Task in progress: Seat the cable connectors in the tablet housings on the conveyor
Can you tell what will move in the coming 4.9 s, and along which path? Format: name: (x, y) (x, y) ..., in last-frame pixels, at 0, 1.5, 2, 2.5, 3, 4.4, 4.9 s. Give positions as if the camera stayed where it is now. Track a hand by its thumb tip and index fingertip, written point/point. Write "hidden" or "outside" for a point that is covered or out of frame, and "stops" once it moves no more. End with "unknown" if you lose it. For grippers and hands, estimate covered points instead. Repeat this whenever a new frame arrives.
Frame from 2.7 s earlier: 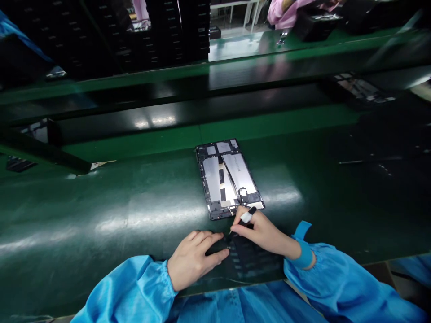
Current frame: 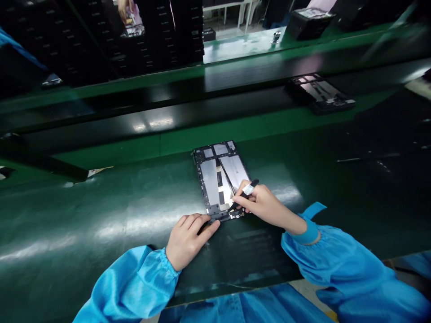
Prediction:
black tweezers with white tape: (244, 194) (245, 198) (251, 191) (277, 166) (279, 158) (286, 114) (275, 134)
open black tablet housing: (223, 180) (223, 180) (223, 180) (223, 170) (162, 121) (132, 126) (132, 126)
open black tablet housing: (319, 92) (319, 92) (319, 92) (319, 92) (319, 92) (276, 91) (261, 121)
left hand: (208, 229)/(218, 222) (210, 227)/(222, 218) (204, 231)/(217, 221) (228, 203)/(231, 191) (164, 144)/(165, 133) (249, 129)/(252, 116) (236, 135)/(223, 131)
right hand: (232, 198)/(236, 202) (233, 201)/(237, 207) (236, 193)/(242, 195) (265, 159)/(259, 158) (267, 154)/(262, 154) (286, 117)/(289, 106) (268, 134)/(273, 120)

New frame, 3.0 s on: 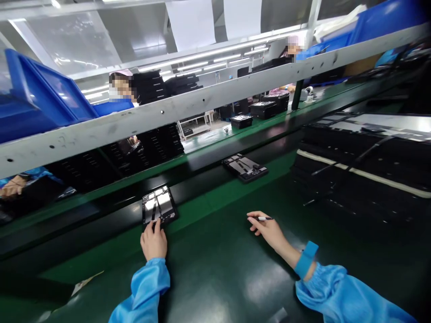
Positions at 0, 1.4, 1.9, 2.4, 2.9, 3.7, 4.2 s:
black tweezers with white tape: (261, 218) (254, 176) (251, 195) (265, 270) (270, 267) (237, 303) (236, 304)
open black tablet housing: (159, 206) (134, 216) stops
open black tablet housing: (245, 167) (234, 170) (230, 193) (218, 259) (215, 262) (213, 258) (213, 258)
left hand: (161, 229)/(161, 218) (231, 194)/(230, 184) (219, 206)/(211, 202) (209, 307)/(197, 276) outside/(201, 283) (220, 316)/(221, 314) (217, 319)/(220, 319)
right hand: (248, 218)/(247, 216) (255, 178)/(253, 170) (246, 196)/(244, 185) (254, 288)/(244, 259) (259, 288)/(253, 262) (223, 309)/(216, 303) (223, 310)/(215, 303)

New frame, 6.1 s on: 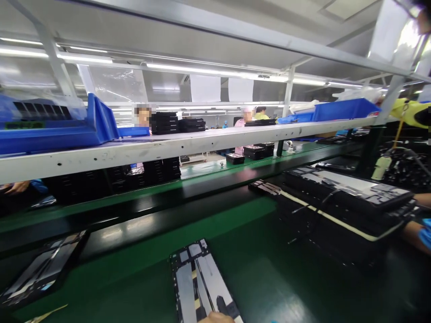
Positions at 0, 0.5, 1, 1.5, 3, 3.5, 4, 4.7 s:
black tweezers with white tape: hidden hidden outside outside (230, 322) (232, 317) outside outside

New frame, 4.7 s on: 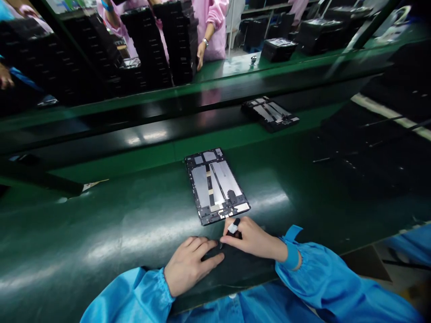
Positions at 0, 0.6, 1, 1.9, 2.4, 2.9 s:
black tweezers with white tape: (232, 231) (224, 192) (217, 192) (217, 193) (231, 192) (232, 195)
left hand: (213, 260)/(224, 254) (202, 232)/(206, 225) (201, 233)/(206, 226) (200, 233)/(206, 225) stops
right hand: (220, 240)/(224, 240) (209, 201)/(217, 203) (204, 203)/(212, 206) (207, 204)/(211, 208) (218, 199)/(222, 201) (220, 203)/(224, 205)

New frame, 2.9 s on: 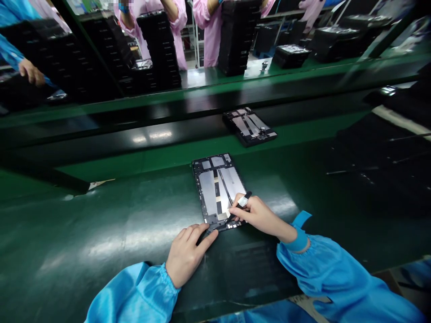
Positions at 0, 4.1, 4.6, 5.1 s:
black tweezers with white tape: (240, 204) (235, 136) (222, 139) (249, 181)
open black tablet housing: (249, 126) hidden (195, 131) (220, 177)
right hand: (228, 211)/(232, 213) (235, 140)/(235, 128) (218, 137)/(217, 132) (236, 188)/(238, 171)

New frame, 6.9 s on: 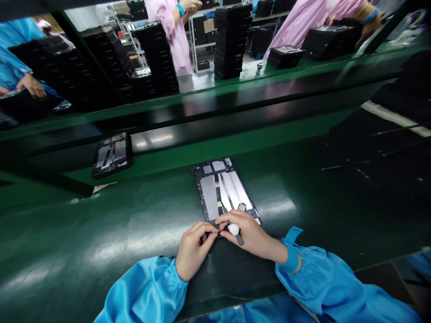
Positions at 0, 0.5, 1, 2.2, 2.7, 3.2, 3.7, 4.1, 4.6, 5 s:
black tweezers with white tape: (234, 230) (235, 229) (232, 233) (254, 237) (255, 230) (246, 241) (250, 236) (240, 243) (241, 208) (229, 206)
left hand: (216, 234)/(218, 234) (216, 236)/(217, 232) (216, 238)/(217, 238) (210, 245)/(219, 234) (210, 244)/(219, 234) (207, 246)/(217, 237) (215, 273)/(224, 266) (216, 276)/(228, 269) (214, 258)/(220, 251) (211, 245)/(216, 239)
right hand: (222, 231)/(217, 226) (223, 230)/(218, 226) (226, 230)/(217, 227) (239, 234)/(226, 227) (242, 229)/(240, 232) (235, 242)/(228, 240) (235, 242)/(235, 244) (228, 252)/(233, 252) (227, 220)/(233, 219) (215, 217)/(223, 216)

